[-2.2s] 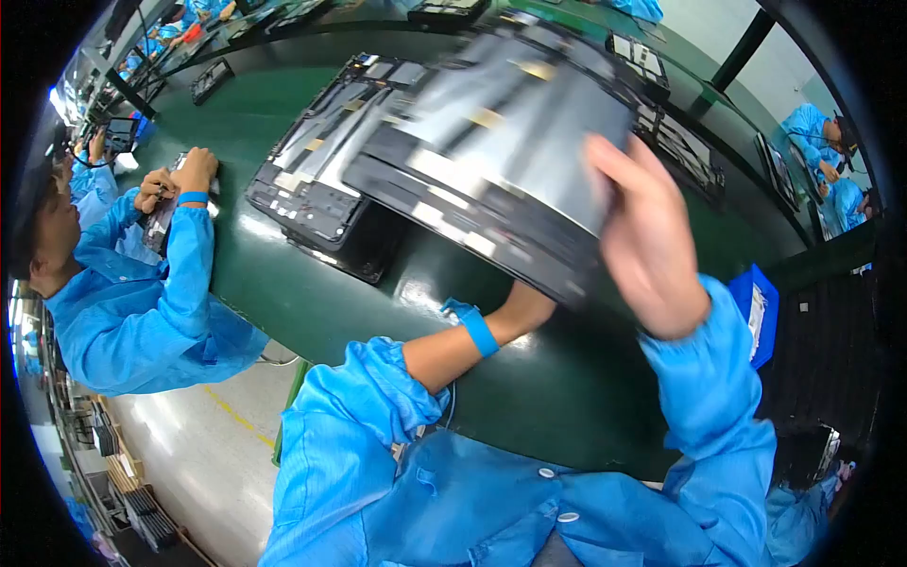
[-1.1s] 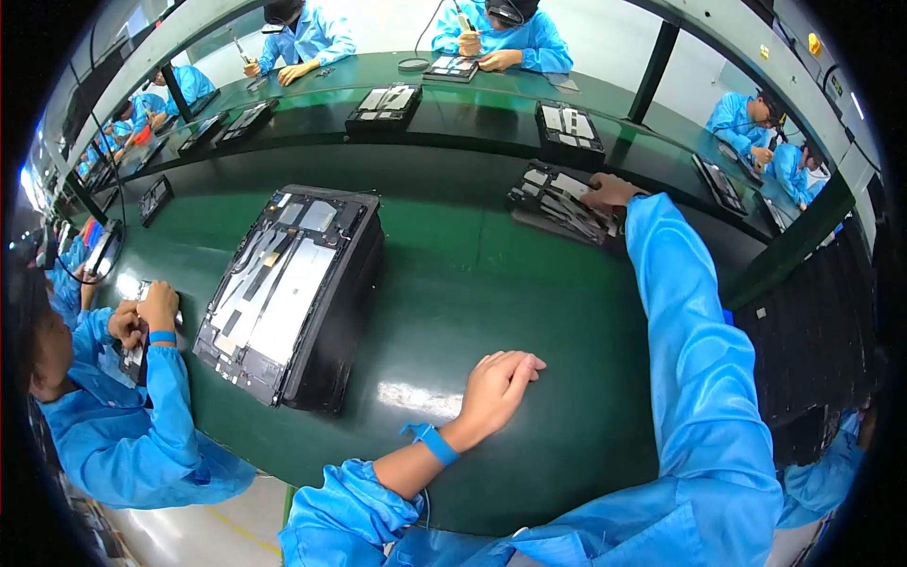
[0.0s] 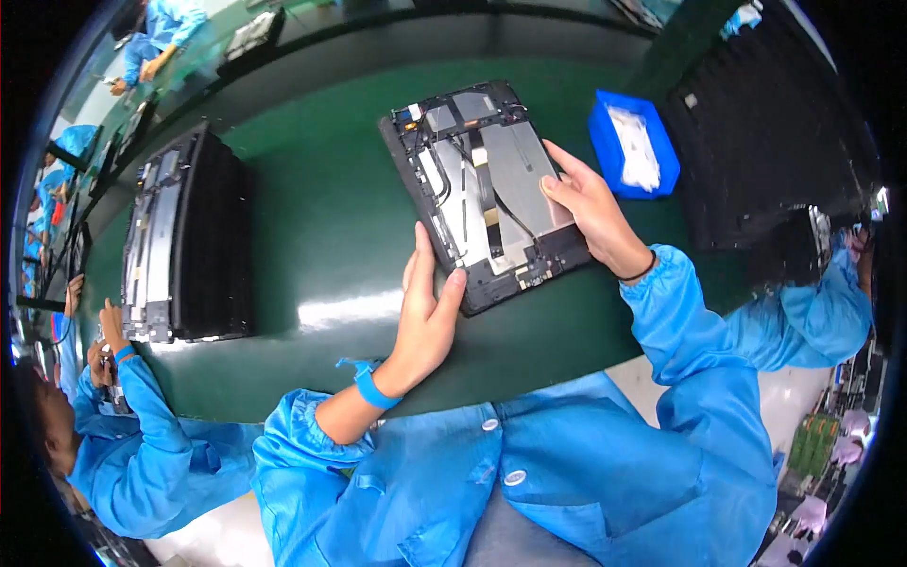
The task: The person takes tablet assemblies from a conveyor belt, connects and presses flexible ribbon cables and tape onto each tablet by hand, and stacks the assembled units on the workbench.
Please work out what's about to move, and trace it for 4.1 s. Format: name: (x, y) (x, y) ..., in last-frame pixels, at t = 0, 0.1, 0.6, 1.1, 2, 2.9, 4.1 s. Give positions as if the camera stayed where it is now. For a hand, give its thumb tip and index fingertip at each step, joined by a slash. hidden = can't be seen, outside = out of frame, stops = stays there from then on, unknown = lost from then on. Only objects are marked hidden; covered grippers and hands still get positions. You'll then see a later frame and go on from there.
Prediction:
open tablet assembly with silver backplate: (489, 194) (494, 219) (493, 261) stops
left hand: (461, 274)/(420, 226) (472, 308)/(437, 252) (478, 295)/(465, 247) (488, 325)/(490, 336) (488, 345)/(504, 348) (492, 274)/(489, 261) (522, 336)/(547, 322)
right hand: (543, 182)/(541, 146) (555, 209)/(553, 174) (561, 260)/(551, 227) (516, 315)/(520, 299) (542, 242)/(544, 235) (534, 346)/(519, 309) (559, 326)/(547, 316)

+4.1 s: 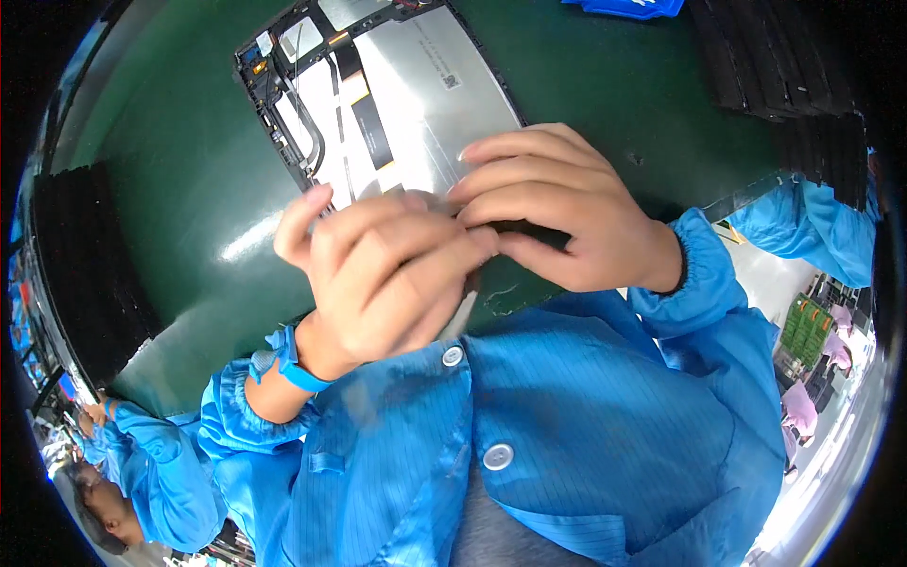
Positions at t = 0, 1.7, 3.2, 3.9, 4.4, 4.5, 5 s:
left hand: (441, 250)/(473, 232) (429, 175)/(441, 158) (429, 139)/(410, 146) (422, 138)/(404, 141) (419, 144)/(403, 146) (413, 142)/(398, 144) (335, 148)/(273, 95)
right hand: (504, 223)/(478, 214) outside (500, 224)/(493, 208) (494, 222)/(484, 204) (483, 233)/(481, 216) (476, 253)/(477, 219) (458, 179)/(461, 74)

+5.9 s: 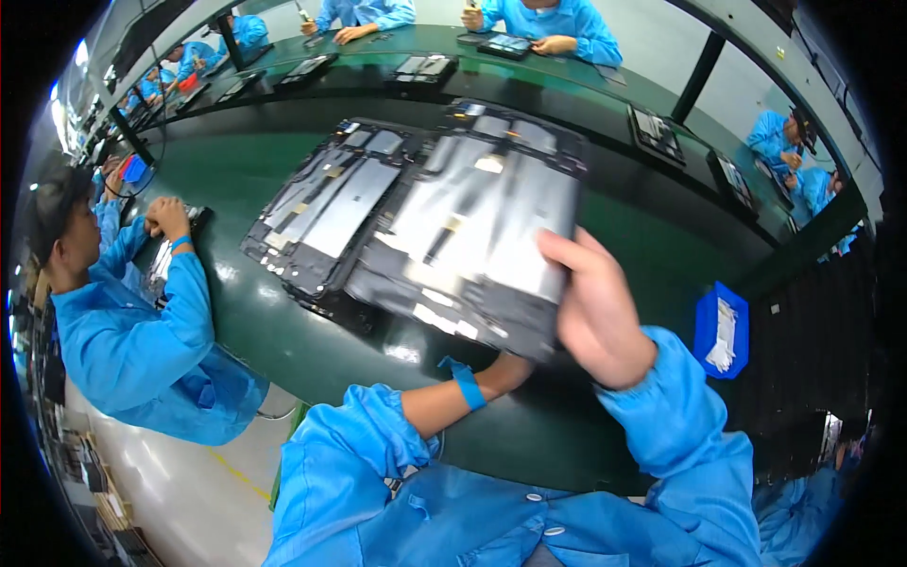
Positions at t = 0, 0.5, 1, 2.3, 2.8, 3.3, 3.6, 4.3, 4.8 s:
open tablet assembly with silver backplate: (475, 227) (332, 176) (344, 191) (344, 191) (344, 191) hidden hidden hidden hidden
left hand: (554, 342)/(559, 336) (548, 325)/(549, 314) (568, 351)/(571, 334) (587, 472)/(568, 446) stops
right hand: (545, 233)/(530, 212) (340, 176)/(359, 166) (509, 265)/(493, 222) (561, 444)/(555, 397) (565, 444)/(558, 399) unknown

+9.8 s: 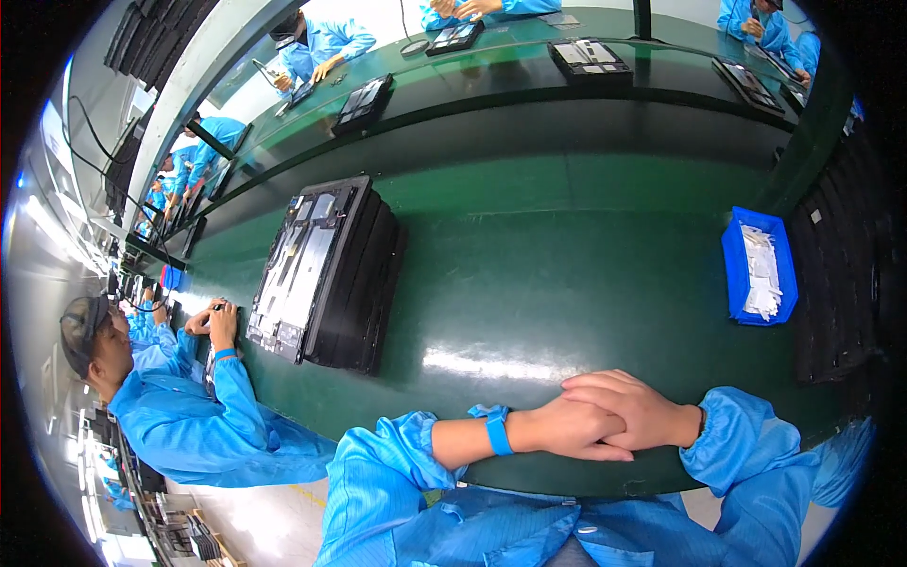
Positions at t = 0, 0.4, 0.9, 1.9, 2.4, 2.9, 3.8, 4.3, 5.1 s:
left hand: (623, 466)/(610, 438) (624, 466)/(609, 438) (623, 465)/(608, 438) (624, 464)/(611, 439) (625, 465)/(612, 437) (624, 465)/(609, 440) (623, 465)/(608, 440) (622, 465)/(611, 440) (620, 446)/(603, 434)

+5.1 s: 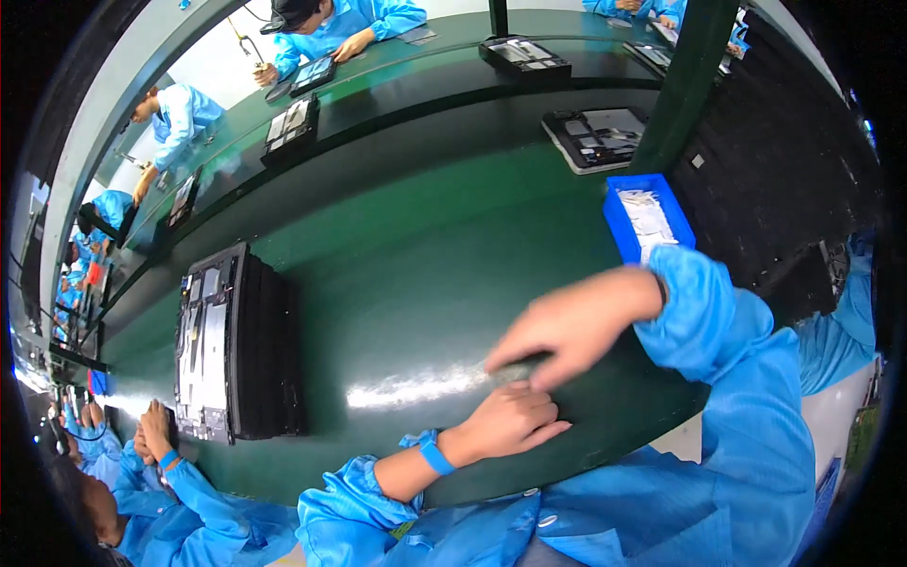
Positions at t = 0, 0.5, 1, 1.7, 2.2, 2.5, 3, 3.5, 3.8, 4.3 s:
open tablet assembly with silver backplate: (601, 137) (601, 137) (574, 144) (524, 202) (540, 341) (534, 345) (534, 340) stops
left hand: (564, 429)/(543, 423) (567, 424)/(542, 424) (572, 423)/(548, 423) (500, 345)/(459, 296) (518, 435)/(479, 383) (523, 439)/(474, 388) (531, 450)/(479, 388) (530, 448)/(479, 391) (512, 396)/(493, 354) (517, 421)/(528, 423)
right hand: (542, 389)/(496, 367) (586, 124)/(577, 116) (603, 123)/(597, 117) (558, 117)/(545, 91) (581, 307)/(572, 274) (585, 332)/(587, 287) (599, 419)/(584, 321) (606, 408)/(580, 323) (603, 357)/(604, 266) (550, 389)/(544, 372)

